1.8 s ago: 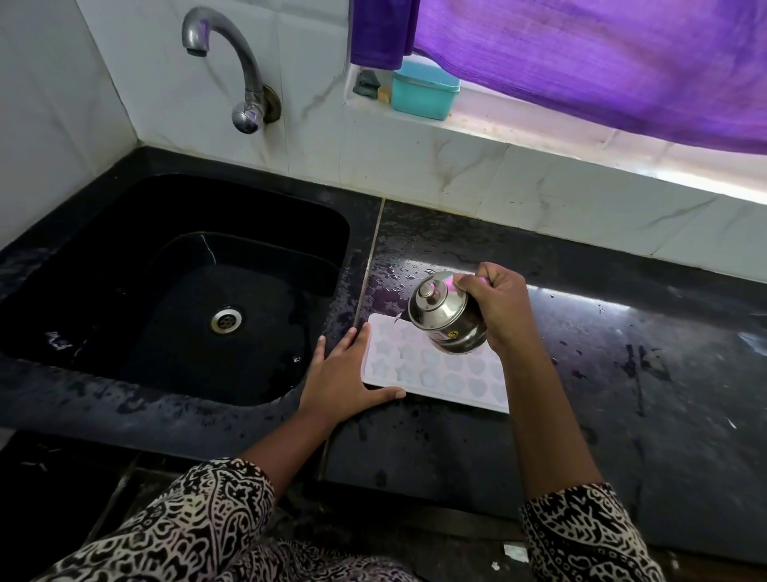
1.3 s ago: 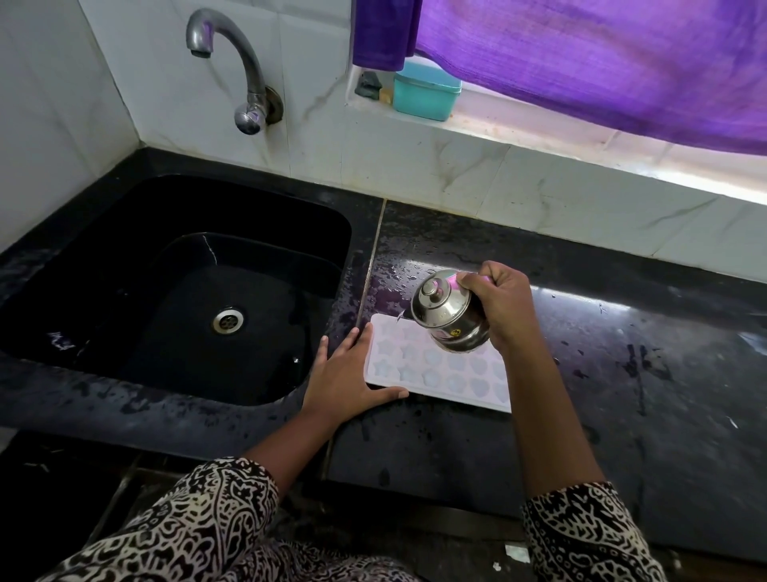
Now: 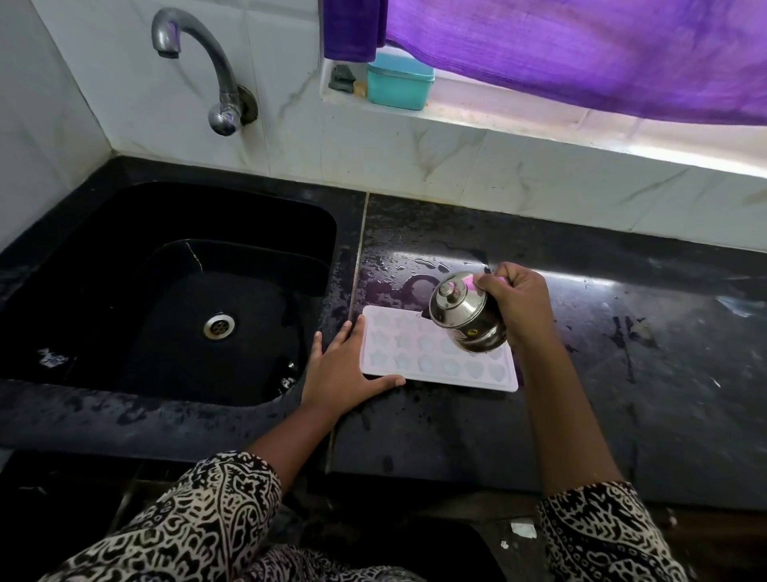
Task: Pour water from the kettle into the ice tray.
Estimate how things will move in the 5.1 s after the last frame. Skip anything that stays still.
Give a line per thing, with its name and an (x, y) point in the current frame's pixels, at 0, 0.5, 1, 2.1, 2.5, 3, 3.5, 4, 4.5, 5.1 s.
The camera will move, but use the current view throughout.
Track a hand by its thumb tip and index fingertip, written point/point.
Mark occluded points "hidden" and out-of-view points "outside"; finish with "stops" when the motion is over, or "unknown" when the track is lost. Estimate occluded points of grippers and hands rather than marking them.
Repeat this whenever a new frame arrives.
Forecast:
small steel kettle: (467, 311) (468, 311) (470, 308) (493, 322) (494, 322) (499, 319) (503, 316) (501, 314) (517, 325) (522, 330)
right hand: (477, 278)/(495, 288) (476, 277)/(494, 287) (478, 273)/(495, 284) (503, 288)/(521, 302) (504, 288)/(523, 301) (509, 285)/(532, 298) (514, 280)/(534, 294) (515, 279)/(534, 293) (534, 289)/(552, 305) (535, 293)/(555, 309)

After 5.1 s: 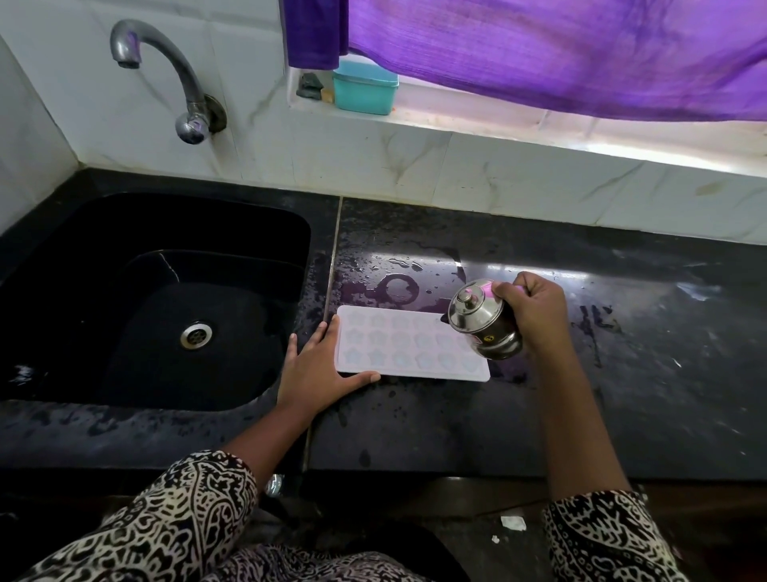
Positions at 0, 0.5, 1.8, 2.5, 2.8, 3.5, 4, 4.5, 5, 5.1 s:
small steel kettle: (487, 319) (495, 315) (493, 308) (509, 321) (511, 321) (518, 315) (521, 315) (519, 311) (530, 320) (531, 323)
right hand: (497, 284)/(515, 297) (504, 279)/(523, 293) (505, 271)/(521, 283) (523, 287)/(539, 302) (522, 286)/(541, 300) (530, 281)/(548, 295) (533, 281)/(554, 296) (533, 275)/(551, 289) (550, 289)/(569, 303) (548, 291)/(570, 306)

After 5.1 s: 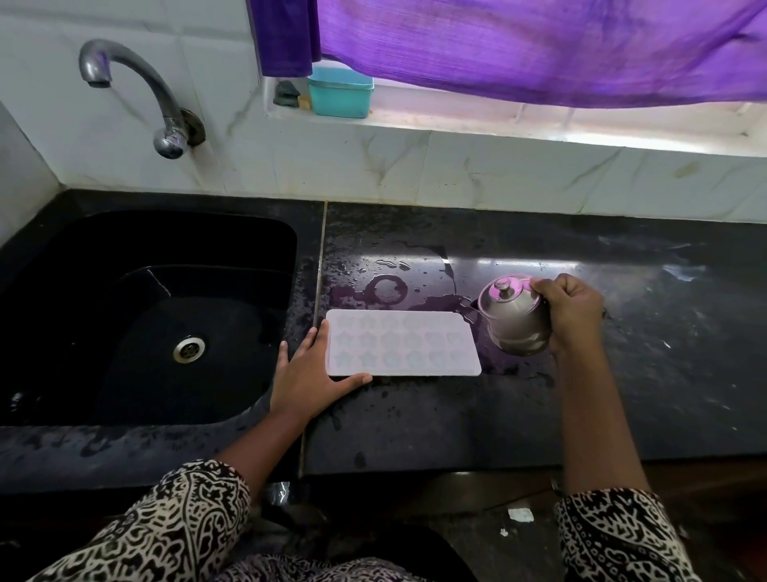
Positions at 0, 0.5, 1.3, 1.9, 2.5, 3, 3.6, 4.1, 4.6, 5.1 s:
small steel kettle: (515, 314) (521, 316) (524, 315) (527, 312) (524, 311) (527, 309) (430, 309) (398, 308) stops
right hand: (531, 282)/(552, 296) (533, 282)/(555, 295) (536, 280)/(557, 295) (538, 277)/(559, 290) (535, 276)/(558, 289) (544, 276)/(566, 289) (440, 274)/(459, 283) (399, 275)/(422, 286) (395, 273)/(417, 282) (400, 268)/(420, 281)

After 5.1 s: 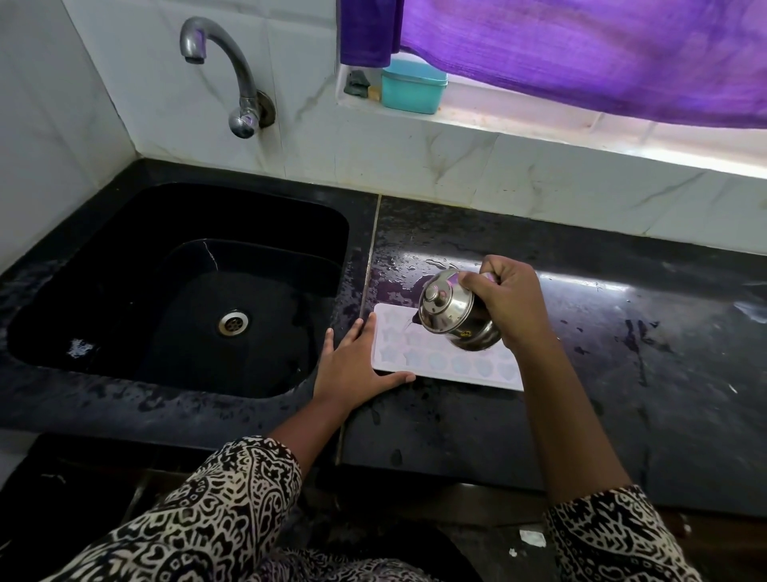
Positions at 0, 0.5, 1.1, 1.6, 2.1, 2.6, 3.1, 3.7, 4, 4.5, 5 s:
small steel kettle: (460, 310) (457, 307) (474, 320) (480, 324) (484, 320) (486, 316) (487, 314) (512, 330) (513, 324) stops
right hand: (464, 272)/(486, 287) (461, 269)/(484, 284) (488, 284)/(509, 297) (487, 291)/(509, 303) (490, 285)/(514, 298) (492, 280)/(520, 295) (497, 277)/(522, 291) (519, 295)/(550, 311) (521, 288)/(547, 306) stops

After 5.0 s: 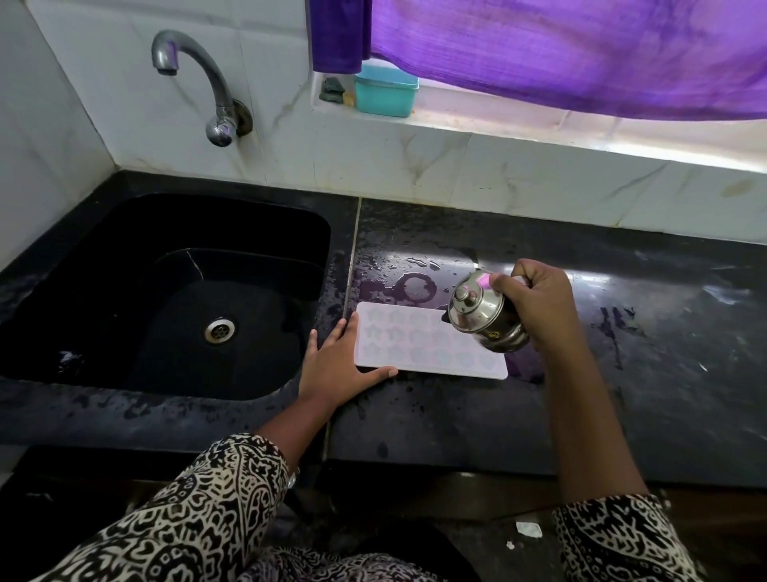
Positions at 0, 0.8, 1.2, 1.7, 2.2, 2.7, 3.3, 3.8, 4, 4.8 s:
small steel kettle: (489, 311) (489, 313) (488, 313) (501, 323) (514, 325) stops
right hand: (493, 275)/(518, 290) (492, 278)/(515, 291) (501, 278)/(524, 290) (520, 291)/(542, 305) (526, 290)/(549, 307) (525, 289)/(549, 304) (520, 288)/(545, 302) stops

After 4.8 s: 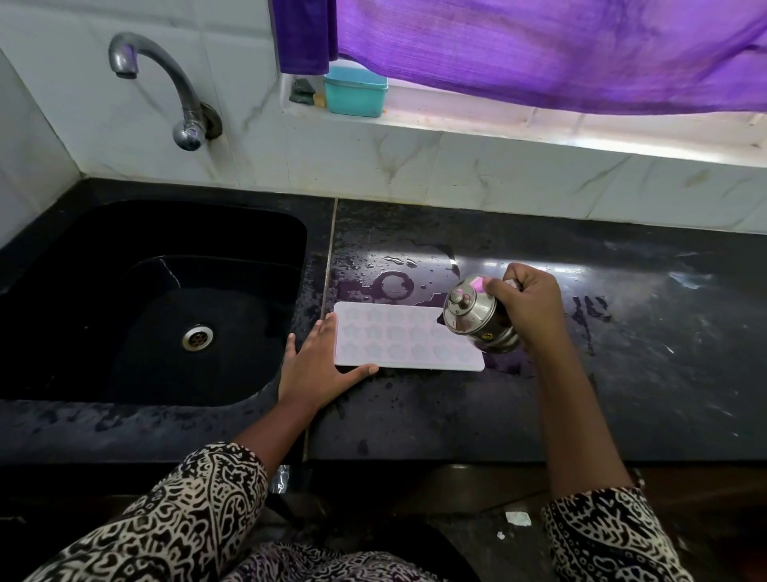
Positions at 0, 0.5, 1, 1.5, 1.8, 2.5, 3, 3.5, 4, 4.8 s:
small steel kettle: (482, 314) (481, 315) (481, 312) (497, 315) (507, 318) (503, 311) (502, 307) (501, 306) (505, 306) (506, 310)
right hand: (487, 281)/(514, 294) (487, 278)/(509, 291) (494, 278)/(518, 292) (516, 286)/(535, 299) (523, 287)/(542, 302) (510, 283)/(531, 293) stops

